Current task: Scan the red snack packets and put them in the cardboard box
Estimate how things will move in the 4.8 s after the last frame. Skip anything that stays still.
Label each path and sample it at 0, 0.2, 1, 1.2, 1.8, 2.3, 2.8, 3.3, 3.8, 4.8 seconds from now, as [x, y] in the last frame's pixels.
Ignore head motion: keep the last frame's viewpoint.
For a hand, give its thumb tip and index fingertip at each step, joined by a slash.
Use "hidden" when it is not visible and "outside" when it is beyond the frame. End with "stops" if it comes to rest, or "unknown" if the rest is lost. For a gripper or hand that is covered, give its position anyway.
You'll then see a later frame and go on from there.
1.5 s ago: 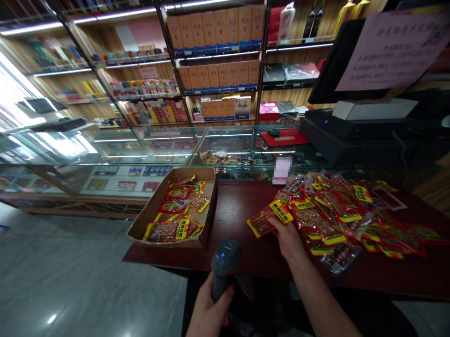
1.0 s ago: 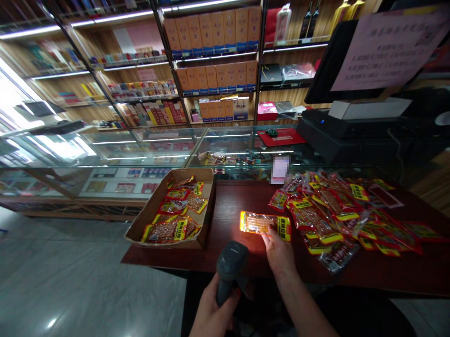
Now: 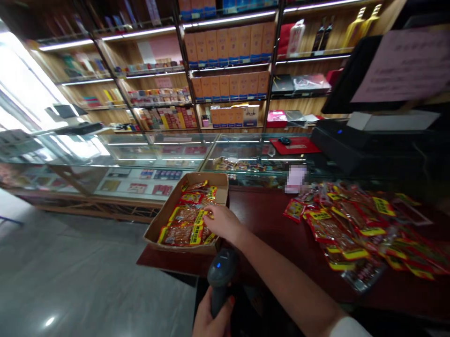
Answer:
gray handheld barcode scanner: [221, 271] [229, 267] [248, 267] [249, 269] [257, 270] [253, 272] [228, 271] [252, 266] [253, 271] [265, 320]
small red snack packet: [295, 210] [295, 210] [273, 230] [273, 231] [277, 226] [273, 220] [191, 217] [187, 221] stops
long red and yellow snack packet: [332, 231] [332, 231] [332, 231] [332, 231] [332, 231] [332, 231] [332, 231] [326, 220] [283, 229] [295, 244]
left hand: [237, 292]/[231, 287] [241, 287]/[236, 283] [263, 292]/[255, 287] [263, 293]/[255, 286] [268, 301]/[264, 290] [265, 304]/[260, 291] [242, 295]/[236, 289] [264, 292]/[257, 286] [266, 300]/[258, 294] outside
right hand: [206, 215]/[204, 211] [259, 208]/[257, 201] [277, 238]/[277, 217] [277, 239]/[273, 222] [284, 217]/[288, 216] [275, 214]/[282, 213] [200, 211]/[199, 207] [321, 228]/[319, 218] [296, 232]/[285, 221] [299, 246]/[297, 242]

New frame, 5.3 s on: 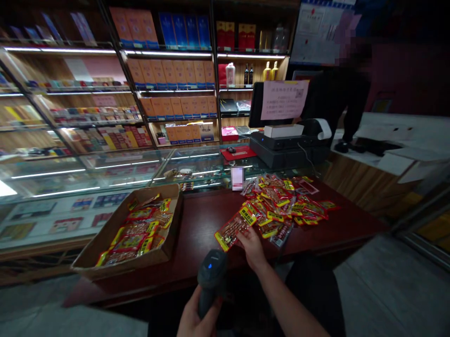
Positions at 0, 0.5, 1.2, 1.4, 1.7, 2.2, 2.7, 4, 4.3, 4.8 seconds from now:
gray handheld barcode scanner: [212, 271] [207, 262] [207, 258] [207, 257] [207, 256] [207, 257] [191, 266] [204, 258] [204, 261] [210, 265]
long red and yellow snack packet: [236, 227] [239, 225] [235, 228] [229, 231] [230, 228] [230, 231] [189, 216] [126, 248] stops
small red snack packet: hidden [250, 210] [250, 210] [250, 210] [250, 210] [250, 210] [250, 210] [233, 214] [230, 218] [229, 220]
left hand: [224, 295]/[219, 289] [219, 279]/[212, 278] unknown
right hand: [236, 231]/[238, 227] [240, 228]/[240, 230] [240, 226]/[237, 220] [232, 237]/[236, 224] [235, 231]/[237, 221] [235, 233]/[235, 227] [191, 222]/[190, 209] [233, 211]/[235, 209] [231, 215]/[235, 213] [231, 216]/[232, 213]

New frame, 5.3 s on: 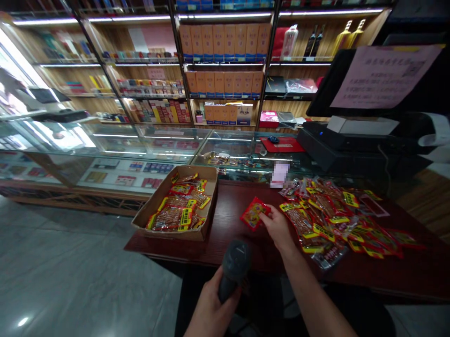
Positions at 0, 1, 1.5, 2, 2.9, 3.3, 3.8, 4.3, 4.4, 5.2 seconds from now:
gray handheld barcode scanner: [235, 261] [216, 264] [247, 257] [241, 257] [243, 260] [221, 260] [213, 258] [240, 257] stops
small red snack packet: [255, 213] [171, 207] [171, 207] [171, 207] [171, 207] [171, 207] hidden hidden hidden hidden
long red and yellow snack packet: [298, 220] [298, 220] [283, 217] [281, 218] [272, 220] [230, 198] [171, 214] stops
clear dark red snack packet: hidden hidden hidden hidden [297, 223] [297, 223] [297, 223] [290, 213] [288, 211] [270, 224]
left hand: [241, 289]/[239, 278] [229, 288]/[225, 280] [256, 282]/[250, 271] [249, 281]/[245, 272] [252, 288]/[247, 284] [235, 281]/[230, 275] [225, 280]/[220, 274] [251, 282]/[246, 277] stops
right hand: [257, 212]/[260, 208] [197, 205]/[200, 200] [288, 226]/[285, 214] [280, 214]/[277, 213] [272, 228]/[273, 223] [231, 202]/[235, 200] [220, 202]/[219, 199] [293, 222]/[291, 213] [283, 217]/[284, 211] [269, 228]/[272, 226]

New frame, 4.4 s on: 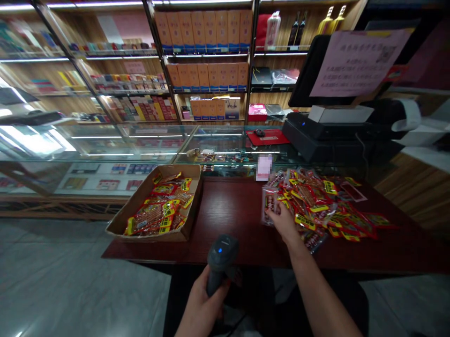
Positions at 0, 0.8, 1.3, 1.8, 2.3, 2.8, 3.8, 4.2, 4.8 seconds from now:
gray handheld barcode scanner: [221, 256] [219, 258] [214, 256] [194, 263] [220, 252] [216, 255] [227, 259] [230, 261] [208, 258]
clear dark red snack packet: [270, 205] [251, 219] [241, 210] [190, 219] [140, 228] stops
long red and yellow snack packet: hidden [286, 222] [286, 222] [286, 222] [281, 211] [250, 224] [248, 219] [248, 221] [227, 202]
left hand: [230, 281]/[227, 276] [228, 282]/[225, 277] [223, 278]/[220, 274] [204, 282]/[203, 276] [229, 275]/[226, 271] [226, 276]/[222, 271] [232, 288]/[230, 280] [236, 289]/[233, 286] [218, 284]/[216, 277]
right hand: [266, 210]/[267, 204] [251, 223]/[255, 220] [242, 214]/[247, 208] unknown

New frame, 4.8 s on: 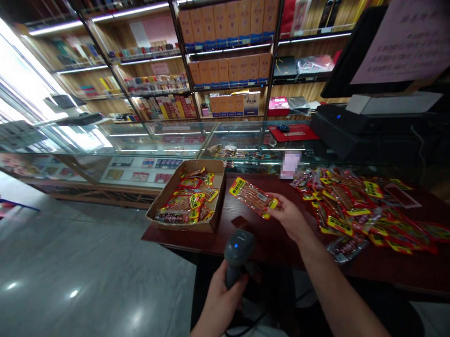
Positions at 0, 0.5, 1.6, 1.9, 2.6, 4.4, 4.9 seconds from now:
gray handheld barcode scanner: [238, 250] [218, 252] [248, 249] [246, 248] [245, 256] [227, 258] [252, 253]
long red and yellow snack packet: [253, 198] [186, 199] [186, 199] [186, 199] [186, 199] hidden hidden
small red snack packet: hidden hidden [284, 219] [277, 219] [281, 223] [180, 199] [180, 199]
brown and gold snack packet: hidden hidden [297, 205] [297, 205] [297, 205] [297, 205] [287, 209]
left hand: [249, 275]/[245, 269] [234, 273]/[228, 267] [258, 272]/[253, 267] [258, 272]/[253, 266] [256, 279]/[249, 268] [236, 282]/[232, 272] [257, 280]/[257, 268]
right hand: [264, 209]/[263, 196] [220, 197]/[218, 188] [322, 208]/[326, 197] [279, 218]/[283, 205] [280, 225]/[278, 211] [191, 194]/[192, 187] [296, 215]/[297, 208]

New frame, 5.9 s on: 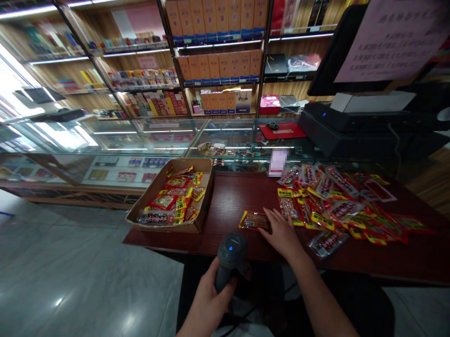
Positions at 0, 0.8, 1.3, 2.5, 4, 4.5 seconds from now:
gray handheld barcode scanner: [231, 253] [226, 256] [214, 254] [232, 253] [205, 254] [225, 250]
brown and gold snack packet: [255, 221] [250, 205] [164, 217] stops
long red and yellow snack packet: [290, 207] [290, 207] [290, 207] [272, 212] [183, 196] [173, 205]
left hand: [234, 281]/[234, 268] [230, 283]/[230, 270] [224, 277]/[220, 270] [242, 276]/[237, 267] [214, 276]/[211, 280] [235, 274]/[231, 270]
right hand: [262, 227]/[262, 210] [251, 213]/[254, 199] [225, 193]/[223, 186] [272, 218]/[265, 208] [191, 203]/[188, 190] [278, 192]/[281, 183]

